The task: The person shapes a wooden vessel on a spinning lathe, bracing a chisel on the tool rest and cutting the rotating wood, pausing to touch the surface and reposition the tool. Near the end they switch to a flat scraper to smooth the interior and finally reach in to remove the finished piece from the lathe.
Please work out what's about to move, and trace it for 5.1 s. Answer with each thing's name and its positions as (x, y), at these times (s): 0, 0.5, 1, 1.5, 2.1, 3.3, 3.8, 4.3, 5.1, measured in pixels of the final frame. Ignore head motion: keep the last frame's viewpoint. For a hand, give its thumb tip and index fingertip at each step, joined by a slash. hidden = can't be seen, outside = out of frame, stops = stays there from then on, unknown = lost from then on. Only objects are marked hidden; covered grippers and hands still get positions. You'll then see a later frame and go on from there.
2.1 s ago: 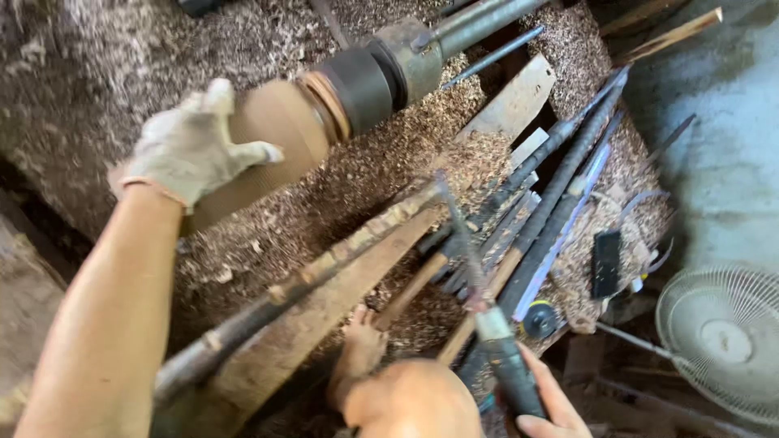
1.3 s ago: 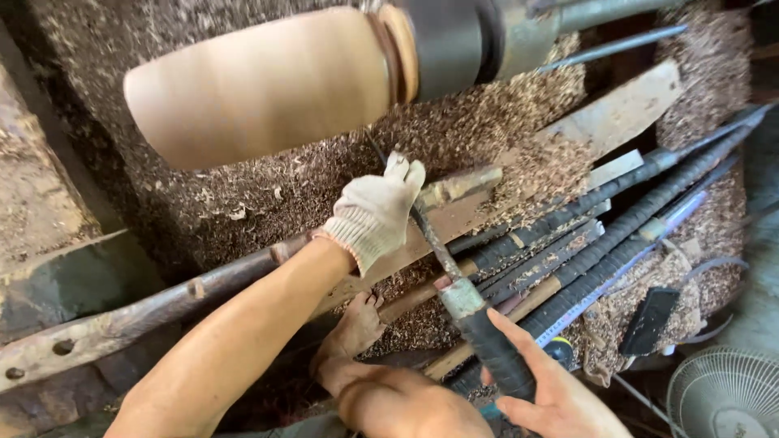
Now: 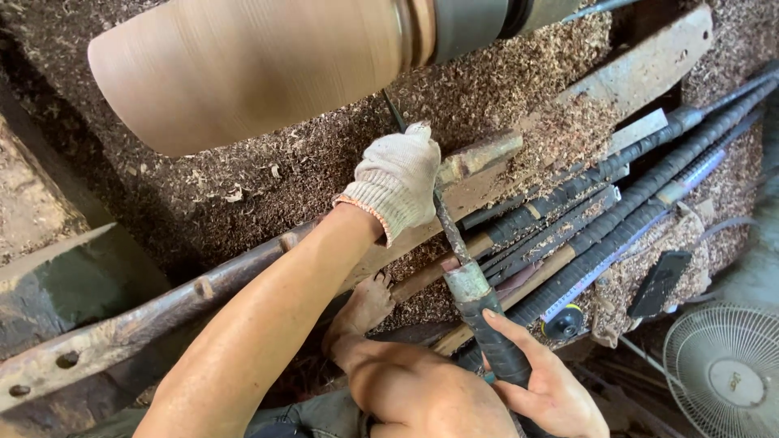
long chisel with black taped handle: (466, 281) (468, 284) (478, 269) (476, 271) (458, 265) (468, 263) (454, 269) (450, 274) (477, 259)
left hand: (423, 205)/(415, 168) (226, 248)/(230, 221) (396, 205)/(407, 176) (411, 187)/(429, 145) (403, 207)/(399, 172) (418, 204)/(404, 175) (414, 207)/(404, 176) (411, 212)/(401, 173) (408, 198)/(393, 181)
right hand: (489, 388)/(482, 318) (493, 387)/(502, 293) (516, 378)/(515, 287) (507, 350)/(517, 282) (492, 367)/(483, 281) (512, 368)/(490, 287) (480, 370)/(476, 303) (475, 377)/(469, 309) (532, 360)/(503, 286)

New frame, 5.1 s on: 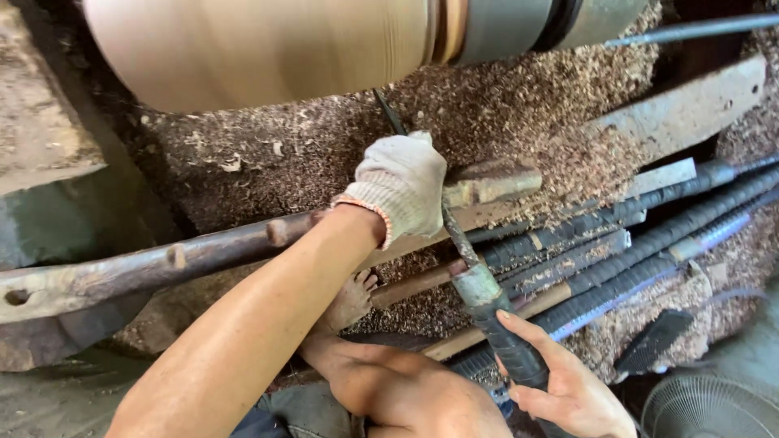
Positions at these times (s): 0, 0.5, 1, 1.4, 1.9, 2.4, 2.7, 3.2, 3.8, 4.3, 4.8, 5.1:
long chisel with black taped handle: (476, 285) (463, 289) (447, 293) (443, 291) (452, 292) (444, 293) (440, 294) (434, 295) (434, 297) (433, 302) (503, 290) (518, 284)
left hand: (416, 210)/(403, 190) (418, 217)/(412, 186) (415, 224)/(409, 175) (412, 220)/(406, 184) (413, 225)/(405, 194) (413, 222)/(407, 179) (412, 225)/(410, 168) (413, 223)/(415, 174) (411, 227)/(411, 178) (423, 202)/(454, 141) (432, 164)/(468, 118) (441, 167)/(461, 116)
right hand: (515, 399)/(498, 316) (479, 397)/(478, 326) (454, 406)/(459, 333) (448, 402)/(455, 331) (463, 399)/(466, 330) (447, 397)/(457, 331) (440, 403)/(451, 333) (429, 402)/(444, 335) (436, 405)/(443, 334) (430, 412)/(455, 325) (546, 420)/(538, 322) (556, 402)/(550, 308)

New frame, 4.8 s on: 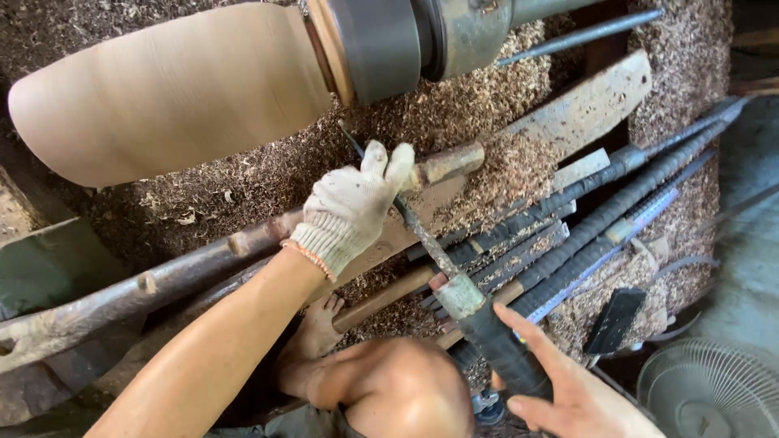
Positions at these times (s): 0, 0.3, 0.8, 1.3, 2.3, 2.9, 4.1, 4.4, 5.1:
long chisel with black taped handle: (459, 296) (471, 288) (482, 285) (484, 281) (486, 277) (483, 279) (480, 277) (479, 275) (474, 274)
left hand: (376, 186)/(403, 140) (384, 189)/(396, 140) (383, 187)/(392, 152) (392, 191)/(391, 139) (391, 187)/(390, 143) stops
right hand: (516, 416)/(503, 321) (523, 397)/(510, 307) (555, 395)/(533, 306) (559, 383)/(534, 294) (557, 374)/(535, 292) (551, 376)/(530, 290) (542, 379)/(520, 292) (539, 371)/(515, 289) (541, 367)/(508, 291)

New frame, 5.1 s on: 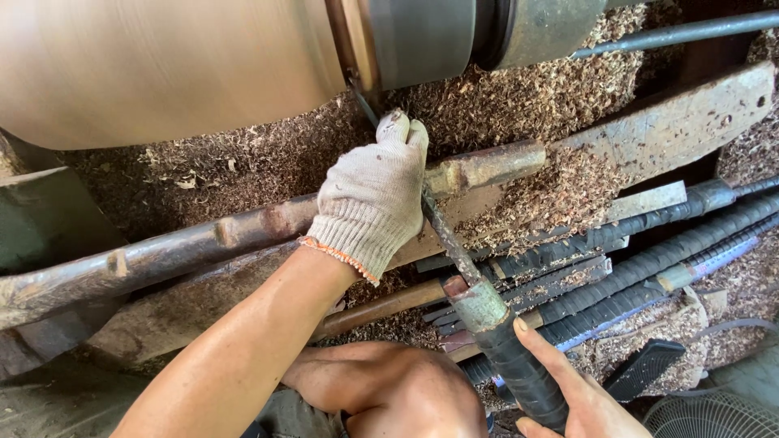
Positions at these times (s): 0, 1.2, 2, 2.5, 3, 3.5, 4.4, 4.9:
long chisel with black taped handle: (480, 305) (456, 320) (445, 322) (460, 318) (452, 318) (448, 320) stops
left hand: (405, 193)/(412, 135) (396, 204)/(418, 137) (389, 203)/(416, 139) (393, 212)/(412, 144) stops
right hand: (530, 421)/(515, 327) outside/(488, 337) outside/(474, 337) outside/(497, 341) outside/(486, 337) outside/(484, 337) outside/(471, 339) (470, 437)/(480, 337)

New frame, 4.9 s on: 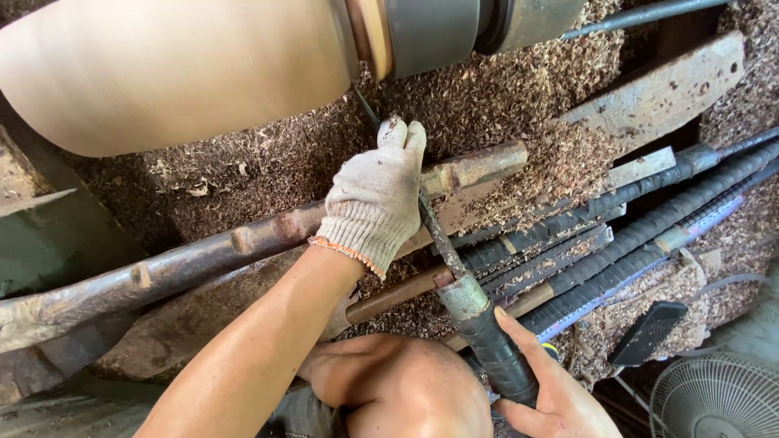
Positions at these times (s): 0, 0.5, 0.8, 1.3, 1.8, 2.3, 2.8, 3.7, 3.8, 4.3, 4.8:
long chisel with black taped handle: (464, 297) (459, 296) (452, 294) (452, 296) (435, 306) (429, 310) (425, 307) (448, 300) (454, 294) (469, 287) (442, 301)
left hand: (398, 201)/(413, 121) (395, 195)/(415, 121) (385, 164)/(415, 112) (381, 213)/(389, 159) (380, 217)/(393, 147) (377, 210)/(397, 133) (382, 205)/(405, 134) (383, 205)/(384, 158) (382, 195)/(381, 153) (393, 211)/(380, 163) (384, 215)/(395, 155)
right hand: (504, 404)/(496, 309) (498, 415)/(492, 322) (475, 413)/(480, 306) (497, 408)/(488, 305) (462, 423)/(467, 320) (452, 422)/(461, 325) (441, 415)/(455, 326) (492, 407)/(484, 306) (505, 401)/(490, 305) (528, 391)/(518, 306) (470, 405)/(470, 324)

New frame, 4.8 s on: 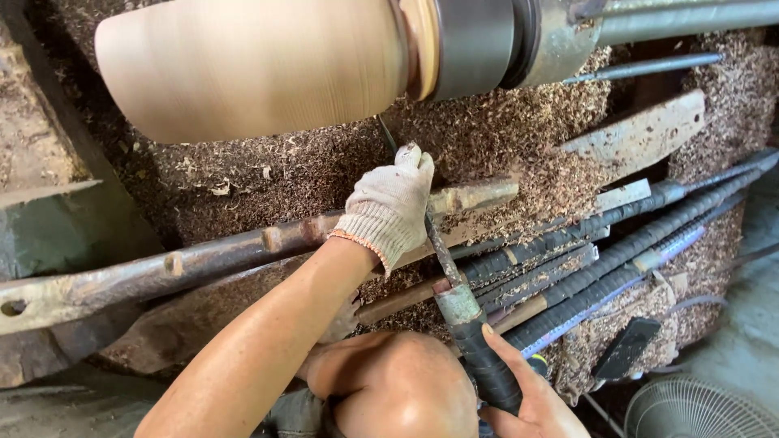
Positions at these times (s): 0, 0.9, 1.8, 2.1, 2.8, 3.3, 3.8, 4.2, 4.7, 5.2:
long chisel with black taped handle: (458, 303) (500, 287) (496, 291) (495, 291) (492, 292) (490, 293) (489, 287) (488, 290) stops
left hand: (410, 219)/(421, 166) (421, 216)/(418, 168) (426, 207)/(425, 161) (429, 204)/(425, 156) (434, 206)/(427, 150) (426, 201)/(432, 152) (425, 207)/(436, 140) (426, 210)/(432, 154) (424, 212)/(433, 144) (425, 212)/(428, 152)
right hand: (480, 406)/(479, 328) (558, 395)/(530, 312) (541, 396)/(518, 318) (538, 396)/(518, 318) (533, 400)/(512, 320) (527, 402)/(507, 321) (537, 402)/(514, 308) (534, 404)/(512, 312) (525, 404)/(504, 316) (525, 401)/(504, 314)

